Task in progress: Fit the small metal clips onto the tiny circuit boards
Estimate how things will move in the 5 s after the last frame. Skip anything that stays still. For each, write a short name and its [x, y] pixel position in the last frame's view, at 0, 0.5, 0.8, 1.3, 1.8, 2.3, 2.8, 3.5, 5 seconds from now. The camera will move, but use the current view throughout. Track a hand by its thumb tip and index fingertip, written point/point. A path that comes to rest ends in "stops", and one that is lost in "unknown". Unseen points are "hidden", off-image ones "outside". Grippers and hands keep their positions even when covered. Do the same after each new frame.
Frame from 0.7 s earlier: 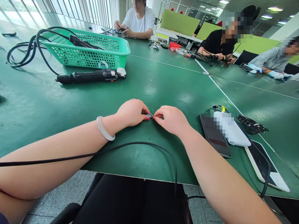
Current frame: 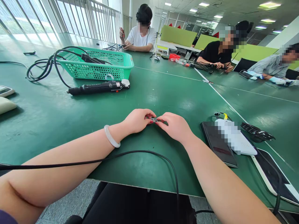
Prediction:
small metal clip: [156, 120] [160, 123] [162, 125] [160, 126] [159, 127] [158, 126] [158, 120] [158, 120] hidden
left hand: [152, 121]/[155, 118] [157, 123]/[156, 121] [156, 120]/[155, 120] [155, 120]/[154, 120] [154, 120]/[153, 120] [155, 121]/[153, 122] [158, 123]/[157, 121] stops
right hand: [158, 122]/[156, 123] [159, 120]/[158, 123] [162, 121]/[162, 123] [162, 122]/[162, 127] [162, 126]/[160, 127] [163, 126]/[161, 129] [163, 119]/[161, 123] [162, 119]/[159, 123] [158, 119]/[160, 120]

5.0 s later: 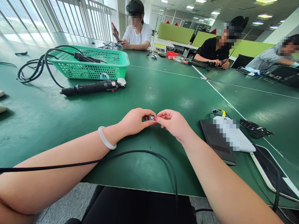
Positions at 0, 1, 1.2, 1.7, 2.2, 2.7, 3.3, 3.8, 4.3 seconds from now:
tiny circuit board: [152, 118] [152, 120] [153, 120] [152, 117] [152, 117] [152, 117] [156, 113] [151, 113] [116, 103]
left hand: [156, 122]/[156, 120] [155, 125]/[156, 121] [156, 125]/[156, 121] [157, 120]/[154, 119] [156, 120]/[154, 119] [156, 121]/[154, 120] [153, 123]/[153, 111] [151, 109]/[155, 109] [118, 106]/[121, 105]
right hand: [154, 118]/[157, 119] [154, 121]/[158, 121] [155, 120]/[158, 120] [156, 121]/[154, 117] [157, 120]/[154, 118] [157, 121]/[154, 121] [161, 116]/[158, 115] [154, 116]/[152, 114] [154, 117]/[155, 110]

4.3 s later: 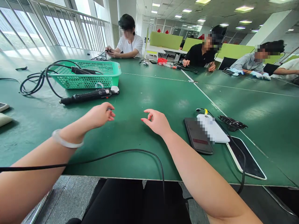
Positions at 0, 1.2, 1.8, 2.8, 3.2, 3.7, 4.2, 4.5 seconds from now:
tiny circuit board: hidden [87, 115] [131, 110] [138, 116] stops
left hand: [111, 111]/[114, 111] [98, 116]/[99, 112] [137, 110]/[139, 108] [141, 121]/[145, 114] stops
right hand: [142, 119]/[143, 113] [145, 118]/[145, 113] [146, 125]/[144, 123] [139, 116]/[141, 117] [139, 116]/[142, 117] stops

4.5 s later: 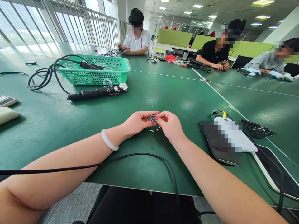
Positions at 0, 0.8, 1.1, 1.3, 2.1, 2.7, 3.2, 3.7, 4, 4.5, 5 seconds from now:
tiny circuit board: [153, 118] [146, 112] [147, 113] [148, 115] [151, 119] [153, 121] [152, 118] [145, 113] [149, 115] [150, 116] [151, 117]
left hand: [157, 124]/[158, 113] [147, 116]/[152, 112] [148, 115]/[152, 112] [148, 116]/[152, 112] [149, 119]/[155, 117] [153, 122]/[156, 121] [151, 119]/[155, 117] [145, 113]/[147, 109] [150, 116]/[150, 113] [152, 119]/[151, 114] [154, 121]/[152, 115]
right hand: [154, 117]/[155, 119] [155, 122]/[155, 122] [156, 124]/[154, 127] [156, 122]/[155, 126] [156, 118]/[155, 121] [160, 117]/[156, 122] [160, 116]/[155, 118] [150, 122]/[148, 125] [155, 117]/[154, 120] [156, 117]/[155, 121] [154, 116]/[158, 119]

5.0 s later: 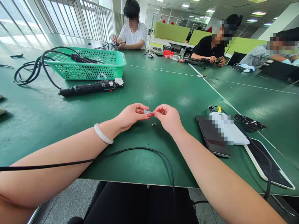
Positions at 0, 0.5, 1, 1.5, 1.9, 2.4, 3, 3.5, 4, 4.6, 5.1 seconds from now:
small metal clip: [154, 124] [154, 124] [154, 124] [153, 124] [154, 121] [153, 115] [151, 116] [150, 115] [150, 115] hidden hidden
right hand: [150, 111]/[155, 114] [154, 113]/[155, 113] [153, 115]/[153, 114] [155, 121]/[155, 125] [157, 120]/[156, 121] [158, 115]/[157, 118] [154, 116]/[153, 120] stops

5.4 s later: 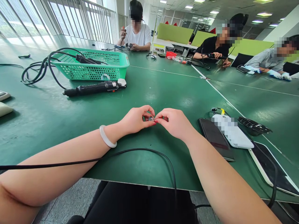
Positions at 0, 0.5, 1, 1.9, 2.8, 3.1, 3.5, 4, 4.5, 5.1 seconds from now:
tiny circuit board: [151, 119] [151, 119] [151, 119] [151, 119] [152, 118] [154, 112] [149, 110] [108, 101] [94, 120] [92, 122]
left hand: [155, 124]/[152, 118] [155, 124]/[152, 118] [155, 124]/[152, 118] [155, 124]/[153, 117] [155, 124]/[152, 115] [154, 123]/[151, 106] [152, 110]/[155, 108] [114, 105]/[114, 104] [96, 117]/[97, 120] [89, 120]/[95, 120]
right hand: [157, 119]/[156, 123] [158, 118]/[156, 121] [158, 118]/[157, 121] [158, 119]/[157, 122] [156, 119]/[153, 118] [156, 115]/[155, 111] [152, 114]/[151, 113] [158, 112]/[157, 109] [157, 113]/[156, 110] [157, 115]/[154, 113]

